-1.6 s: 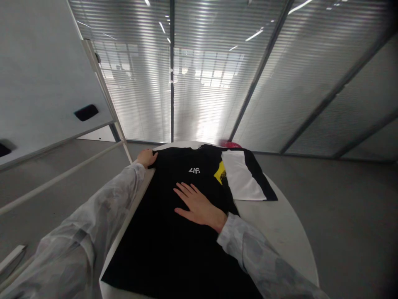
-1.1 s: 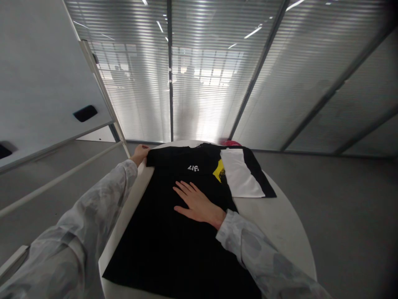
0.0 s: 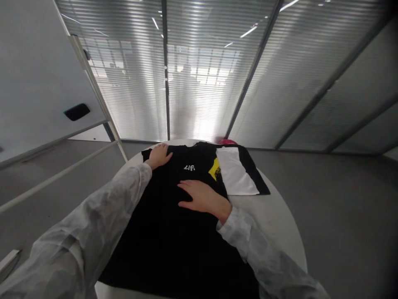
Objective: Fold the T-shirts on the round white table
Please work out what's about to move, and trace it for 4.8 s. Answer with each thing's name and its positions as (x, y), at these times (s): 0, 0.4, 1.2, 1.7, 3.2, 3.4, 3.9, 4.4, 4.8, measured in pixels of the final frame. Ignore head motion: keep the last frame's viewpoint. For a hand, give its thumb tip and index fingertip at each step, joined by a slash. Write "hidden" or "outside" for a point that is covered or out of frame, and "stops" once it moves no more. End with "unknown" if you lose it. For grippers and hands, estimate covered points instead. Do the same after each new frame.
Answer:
black T-shirt with yellow and white print: (181, 200) (192, 202) (187, 198) stops
left hand: (171, 155)/(168, 148) (201, 158)/(193, 160) (196, 156)/(190, 154) (192, 152)/(189, 151) (201, 161)/(200, 157) (200, 151)/(198, 149) (212, 150)/(206, 150) (207, 143)/(206, 142) (213, 153)/(213, 154)
right hand: (177, 206)/(176, 187) (217, 188)/(223, 182) (207, 220)/(208, 211) (190, 243)/(192, 239) (208, 173)/(209, 164) (208, 177)/(206, 169) (208, 178)/(206, 170) (211, 176)/(208, 172) (211, 177)/(209, 176)

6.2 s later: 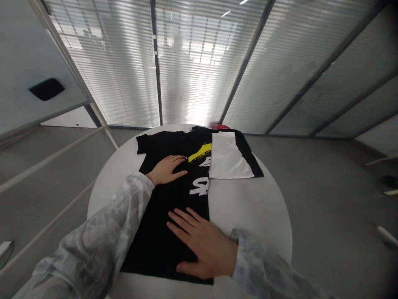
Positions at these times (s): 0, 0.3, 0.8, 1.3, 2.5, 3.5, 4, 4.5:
black T-shirt with yellow and white print: (178, 189) (178, 189) (173, 194) (172, 196) (180, 196) (182, 196) (185, 197) (187, 196)
left hand: (187, 173)/(189, 161) (185, 173)/(187, 161) (160, 157)/(159, 149) (142, 148)/(141, 147) (161, 184)/(157, 180) (160, 236)/(172, 229) (175, 222)/(175, 217) (172, 171)/(169, 170)
right hand: (178, 274)/(166, 226) (179, 285)/(171, 236) (183, 271)/(185, 268) (186, 189)/(183, 188) (193, 147)/(196, 143) (199, 140)/(198, 135) (194, 147)/(194, 140) (196, 145)/(201, 137)

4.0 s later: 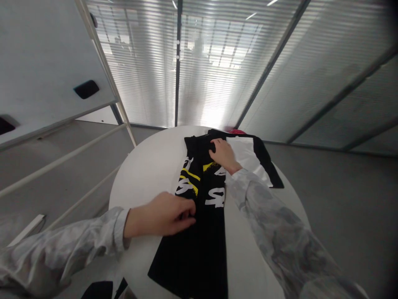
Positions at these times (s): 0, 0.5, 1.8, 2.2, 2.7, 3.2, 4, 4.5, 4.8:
black T-shirt with yellow and white print: (199, 198) (200, 197) (183, 184) stops
left hand: (190, 220)/(190, 215) (187, 171)/(184, 170) (174, 146)/(170, 137) (177, 153)/(176, 152) (174, 141)/(174, 142) (179, 151)/(177, 148) (154, 134)/(156, 141) (153, 133)/(154, 141) (167, 139)/(171, 140)
right hand: (210, 150)/(210, 143) (212, 148)/(218, 140) (181, 165)/(183, 154) (171, 207)/(174, 203) (177, 203)/(173, 197) (174, 203)/(176, 182) (177, 148)/(175, 147) (169, 157)/(166, 148) (184, 151)/(180, 146)

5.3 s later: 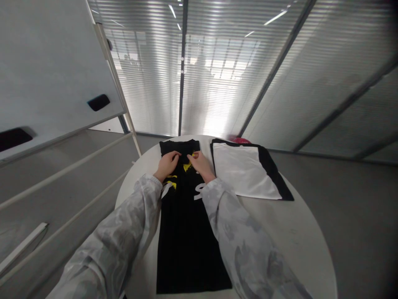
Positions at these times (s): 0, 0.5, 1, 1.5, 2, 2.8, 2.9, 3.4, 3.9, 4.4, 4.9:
left hand: (178, 156)/(182, 156) (172, 151)/(174, 150) (171, 153)/(172, 154) (173, 154)/(173, 155) (176, 157)/(176, 156) (168, 157)/(166, 152) (166, 156)/(161, 152) (163, 157)/(164, 152) (166, 160)/(165, 157) (166, 183)/(165, 180) (166, 184)/(166, 181)
right hand: (189, 156)/(193, 154) (187, 155)/(187, 152) (170, 224)/(169, 217) (164, 260)/(164, 261) outside/(154, 273) (196, 215)/(194, 191) (196, 214)/(194, 190) (197, 211)/(195, 189) (198, 208)/(194, 188) (163, 288)/(163, 272) (159, 296)/(153, 292)

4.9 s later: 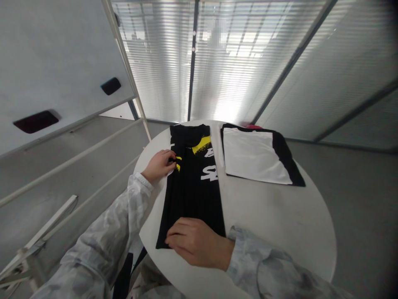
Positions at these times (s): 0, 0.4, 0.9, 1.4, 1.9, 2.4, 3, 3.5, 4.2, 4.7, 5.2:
left hand: (176, 164)/(176, 162) (178, 167)/(176, 161) (175, 189)/(164, 187) (167, 199)/(159, 203) (178, 182)/(179, 169) (183, 157)/(178, 146) (199, 157)/(192, 158) (198, 162)/(194, 163) (202, 167)/(204, 155) (192, 154)/(190, 143) (184, 148)/(180, 141)
right hand: (171, 248)/(166, 245) (187, 215)/(180, 209) (184, 210)/(187, 204) (187, 208)/(189, 210) (174, 252)/(162, 229) (177, 281)/(158, 234) (192, 217)/(183, 202) (215, 181)/(212, 180) (201, 195)/(198, 176) unknown

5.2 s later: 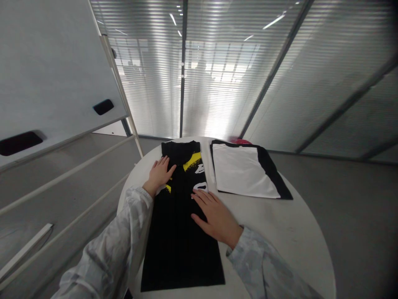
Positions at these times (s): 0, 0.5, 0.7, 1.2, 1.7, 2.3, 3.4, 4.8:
black T-shirt with yellow and white print: (182, 195) (182, 195) (181, 196) (183, 208) (182, 208) (183, 208) stops
left hand: (175, 165)/(171, 158) (164, 160)/(161, 157) (164, 161)/(163, 159) (167, 160)/(165, 159) (172, 160)/(168, 158) (171, 161)/(168, 161) (172, 161)/(169, 161) (188, 186)/(186, 187)
right hand: (194, 214)/(190, 197) (207, 198)/(204, 193) (210, 201)/(204, 195) (206, 202)/(207, 205) (207, 155)/(207, 155) (205, 159)/(206, 161) (209, 160)/(207, 157) (209, 187)/(208, 190)

